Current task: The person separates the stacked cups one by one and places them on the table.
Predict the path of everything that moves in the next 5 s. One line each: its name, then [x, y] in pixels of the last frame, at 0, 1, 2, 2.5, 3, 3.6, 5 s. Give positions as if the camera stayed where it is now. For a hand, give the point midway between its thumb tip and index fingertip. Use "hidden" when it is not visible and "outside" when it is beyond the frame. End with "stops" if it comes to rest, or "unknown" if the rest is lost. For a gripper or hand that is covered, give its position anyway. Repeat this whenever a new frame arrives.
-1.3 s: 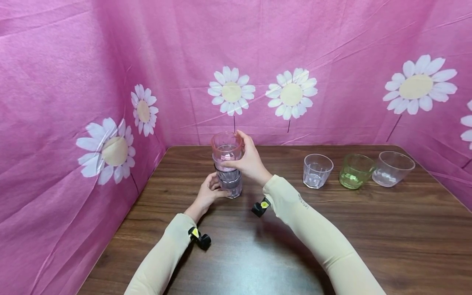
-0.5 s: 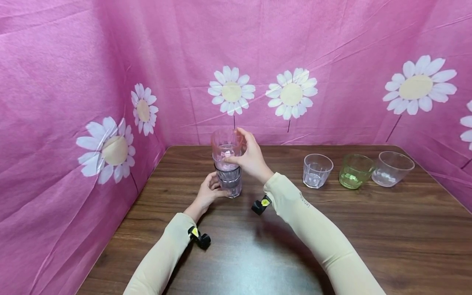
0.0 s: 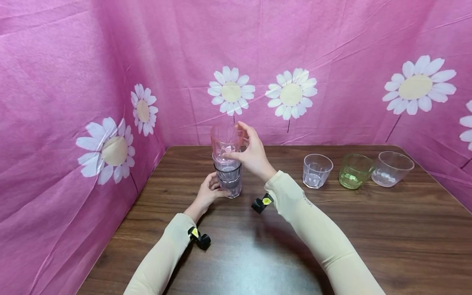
pink plastic cup: [226, 142] [241, 136] [270, 140] [277, 147] [280, 157] [278, 167] [276, 170]
right hand: [235, 138] [252, 131] [281, 136] [288, 144] [289, 154] [287, 165] [271, 154]

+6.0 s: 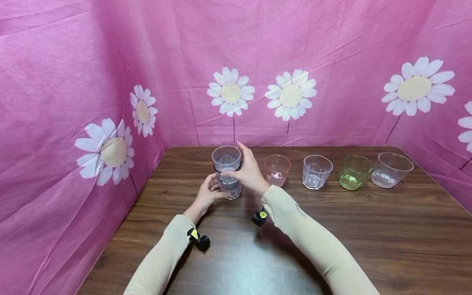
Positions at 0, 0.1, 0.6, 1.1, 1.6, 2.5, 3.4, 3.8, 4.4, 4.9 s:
clear plastic cup: [227, 162] [227, 162] [227, 159] [228, 153] [234, 150] [256, 162] [275, 183] [285, 185] [302, 189] [315, 191]
right hand: [234, 158] [234, 158] [234, 156] [235, 150] [242, 145] [265, 160] [285, 183] [295, 185] [312, 188] [326, 190]

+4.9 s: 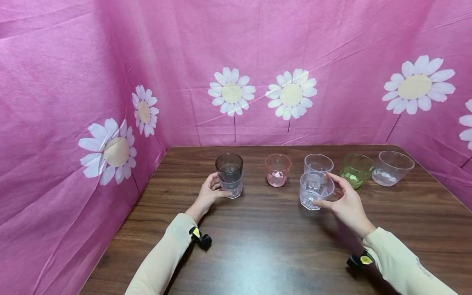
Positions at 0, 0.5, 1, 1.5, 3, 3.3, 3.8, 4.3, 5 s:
clear plastic cup: [316, 190] [329, 192] [344, 191] [360, 191] [412, 198] stops
right hand: [327, 188] [342, 190] [359, 189] [376, 188] [428, 197] [426, 202] [435, 190] [394, 173] [323, 169]

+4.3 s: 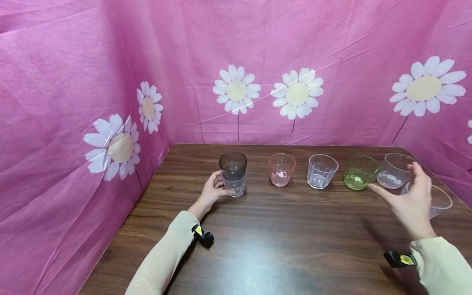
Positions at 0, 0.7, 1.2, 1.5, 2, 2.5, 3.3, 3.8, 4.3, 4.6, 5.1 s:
dark grey plastic cup: [233, 166] [233, 166] [233, 166] [233, 166] [233, 166] [233, 166] [232, 165] [233, 157] [239, 158] [246, 163] [256, 167]
right hand: [401, 176] [328, 170] [292, 171] [275, 171] [254, 168] [243, 165] [240, 163] [242, 156] [248, 157] [256, 162] [267, 167]

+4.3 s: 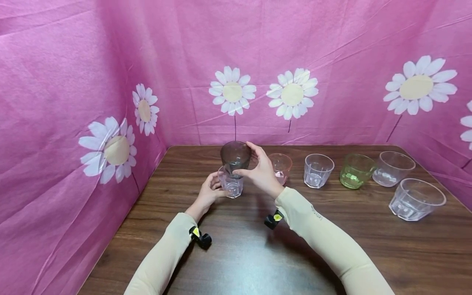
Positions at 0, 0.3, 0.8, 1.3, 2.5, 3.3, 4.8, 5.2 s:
dark grey plastic cup: [236, 159] [243, 164] [253, 168] [266, 177] [298, 188] [324, 192] [365, 195] [365, 195]
right hand: [245, 157] [253, 162] [263, 167] [276, 177] [309, 187] [337, 190] [381, 193] [381, 196]

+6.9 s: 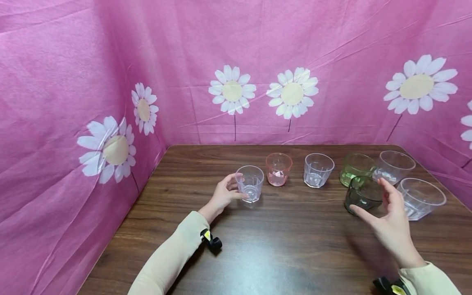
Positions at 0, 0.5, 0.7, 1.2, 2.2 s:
clear plastic cup: [249, 184] [266, 186] [272, 187] [285, 190] [304, 192]
left hand: [249, 187] [265, 190] [271, 191] [285, 193] [302, 195]
right hand: [376, 194] [363, 204] [358, 207] [342, 217] [322, 231]

